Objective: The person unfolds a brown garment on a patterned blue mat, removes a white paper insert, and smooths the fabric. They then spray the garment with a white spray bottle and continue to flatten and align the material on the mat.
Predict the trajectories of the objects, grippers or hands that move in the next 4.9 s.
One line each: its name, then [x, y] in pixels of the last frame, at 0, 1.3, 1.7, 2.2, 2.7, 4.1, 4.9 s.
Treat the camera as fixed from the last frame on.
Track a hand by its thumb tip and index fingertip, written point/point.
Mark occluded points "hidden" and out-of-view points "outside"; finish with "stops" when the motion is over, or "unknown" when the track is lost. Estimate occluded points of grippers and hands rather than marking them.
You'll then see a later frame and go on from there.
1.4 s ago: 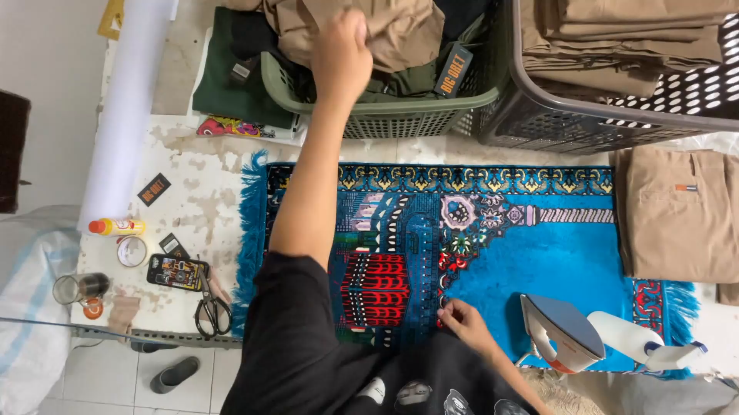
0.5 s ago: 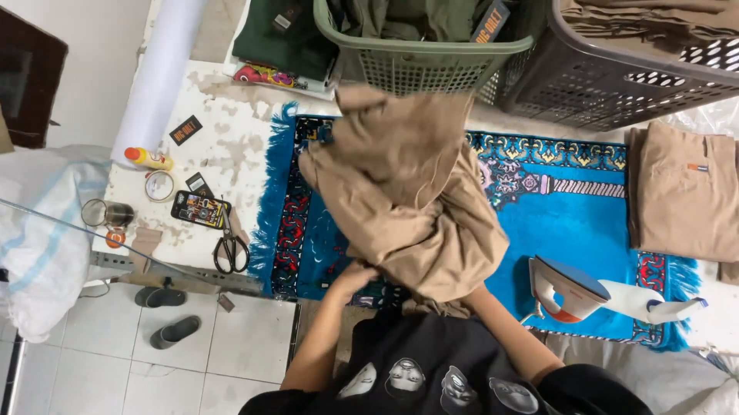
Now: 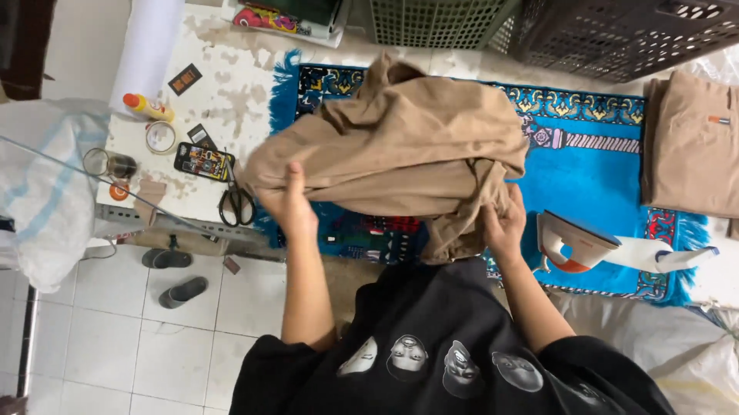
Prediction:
brown trousers: [393, 150] [414, 199] [422, 187] [416, 179] [411, 179] [418, 194] [387, 201]
white and orange clothes iron: [574, 243] [577, 249] [607, 340] outside outside outside hidden
white spray bottle: [649, 255] [649, 255] [649, 255] [649, 255] [649, 255] [732, 286] [703, 285]
left hand: [300, 162]/[269, 159] [413, 252]/[407, 231] [414, 248]/[404, 238] [403, 247]/[397, 240] [400, 246]/[394, 242] [418, 251]/[408, 246] [249, 195]/[236, 182]
right hand: [486, 201]/[484, 204] [558, 250]/[578, 254] [598, 359]/[604, 364] outside outside [670, 273]/[705, 300] [462, 257]/[472, 248]

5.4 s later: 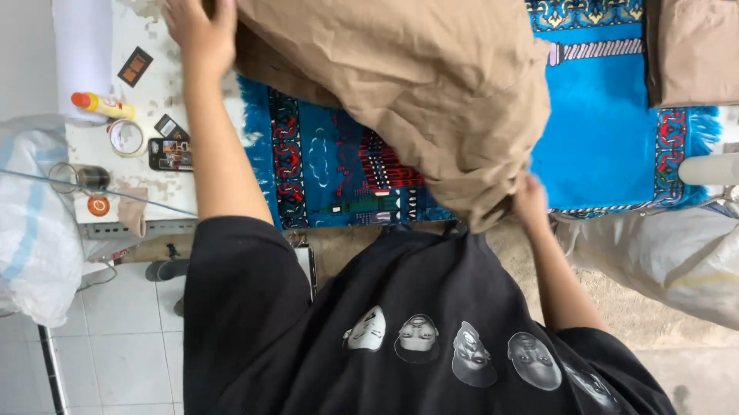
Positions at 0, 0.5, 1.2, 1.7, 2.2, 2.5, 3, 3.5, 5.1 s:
brown trousers: [421, 81] [412, 86] [455, 108] [417, 112] [380, 77] [415, 119] [418, 125] [402, 134] [403, 160]
left hand: [219, 12]/outside [383, 177]/[380, 177] [300, 168]/[255, 178] [310, 208]/[297, 228] [171, 149]/[161, 152] [272, 218]/[245, 228] [296, 147]/[288, 161] [278, 240]/[314, 248] [241, 285]/[214, 284]
right hand: [520, 179]/[517, 186] [434, 242]/[432, 249] [638, 72]/[648, 68] [494, 165]/[496, 164] [582, 25]/[567, 15] [504, 214]/[509, 221] [535, 132]/[564, 114] [534, 227]/[534, 243] [570, 280]/[602, 282]

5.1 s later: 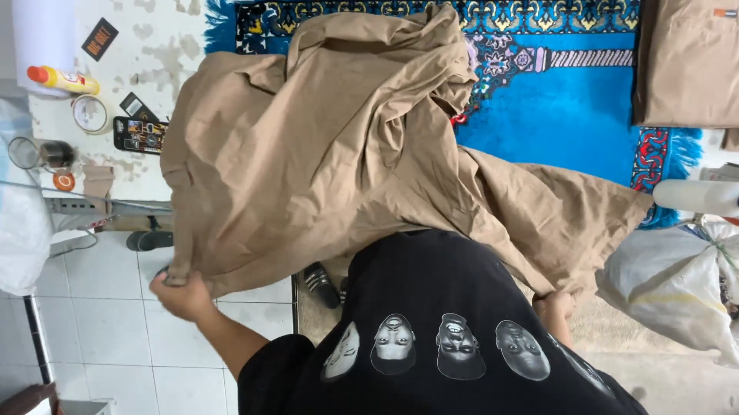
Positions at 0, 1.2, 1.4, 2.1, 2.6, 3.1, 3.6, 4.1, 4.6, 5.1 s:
brown trousers: [369, 156] [373, 92] [359, 103] [372, 115] [359, 127] [409, 37] [400, 21] [407, 14] [415, 167] [411, 168]
left hand: [195, 272]/[166, 270] [108, 157]/[99, 146] [212, 155]/[178, 156] [239, 223]/[239, 224] [236, 296]/[241, 295] unknown
right hand: [531, 285]/[563, 289] outside [533, 91]/[549, 93] [578, 265]/[583, 262] [565, 293]/[560, 289] [629, 47]/[628, 28] [462, 112]/[504, 69] [496, 91]/[505, 96] [587, 183]/[582, 176] [512, 171]/[529, 144]

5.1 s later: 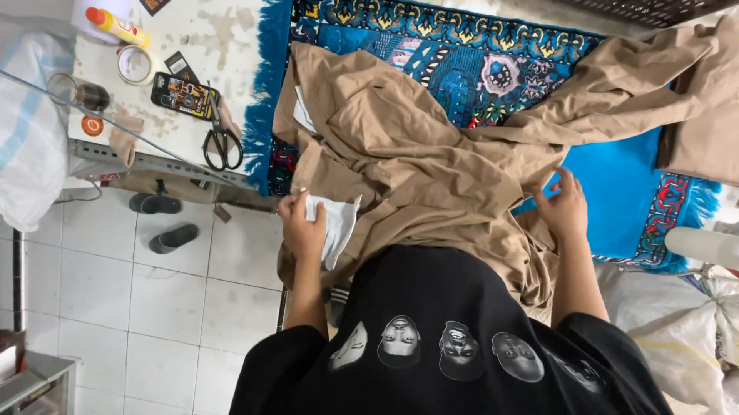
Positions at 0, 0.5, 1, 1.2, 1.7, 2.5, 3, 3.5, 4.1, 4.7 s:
brown trousers: [439, 173] [441, 156] [449, 153] [450, 148] [447, 152] [432, 107] [400, 117] [421, 116] [405, 115] [406, 134]
left hand: [318, 205]/[306, 193] [248, 119]/[250, 118] [361, 107]/[339, 116] [352, 108]/[349, 119] [374, 117]/[353, 121] [359, 173]/[339, 164] [169, 85]/[174, 90] [260, 98]/[222, 79] [167, 114]/[180, 111] [302, 193]/[285, 176]
right hand: [532, 195]/[553, 172] [580, 141]/[591, 137] [538, 173]/[544, 174] [533, 192]/[540, 202] [523, 196]/[546, 199] [559, 237]/[590, 230] [597, 260]/[594, 259] [626, 255]/[630, 255] [623, 235]/[637, 242] [571, 255]/[601, 262]

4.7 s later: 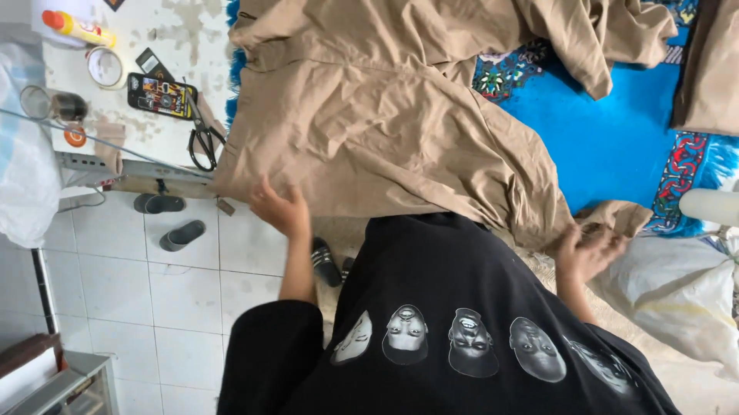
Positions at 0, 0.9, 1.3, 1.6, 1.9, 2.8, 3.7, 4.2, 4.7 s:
brown trousers: [393, 115] [439, 115] [437, 116] [456, 116] [492, 115] [467, 124] [465, 137] [436, 130] [414, 128]
left hand: [291, 188]/[270, 172] [408, 198]/[399, 177] [467, 108]/[489, 80] [447, 86]/[451, 80] [405, 22]/[408, 21] [325, 193]/[328, 186] [262, 229]/[259, 213] [216, 213]/[220, 193] [208, 211]/[210, 185]
right hand: [578, 226]/[611, 231] [599, 181]/[624, 182] [646, 267]/[643, 245] [678, 297]/[682, 300] [733, 201]/outside [664, 206]/[658, 218] [692, 248]/[666, 233] [701, 249]/[688, 224] [656, 265]/[642, 245]

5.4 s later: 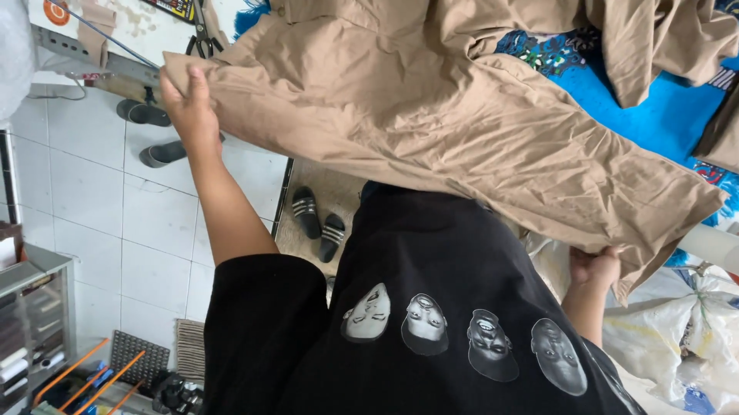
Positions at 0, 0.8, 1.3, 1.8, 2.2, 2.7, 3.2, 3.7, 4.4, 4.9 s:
brown trousers: [439, 110] [444, 114] [453, 39] [469, 62] [479, 74] [459, 81] [465, 57] [484, 23] [465, 28] [447, 59]
left hand: [186, 63]/[168, 55] [226, 161]/[232, 161] outside unknown
right hand: [611, 240]/[606, 225] [586, 283]/[567, 271] outside unknown

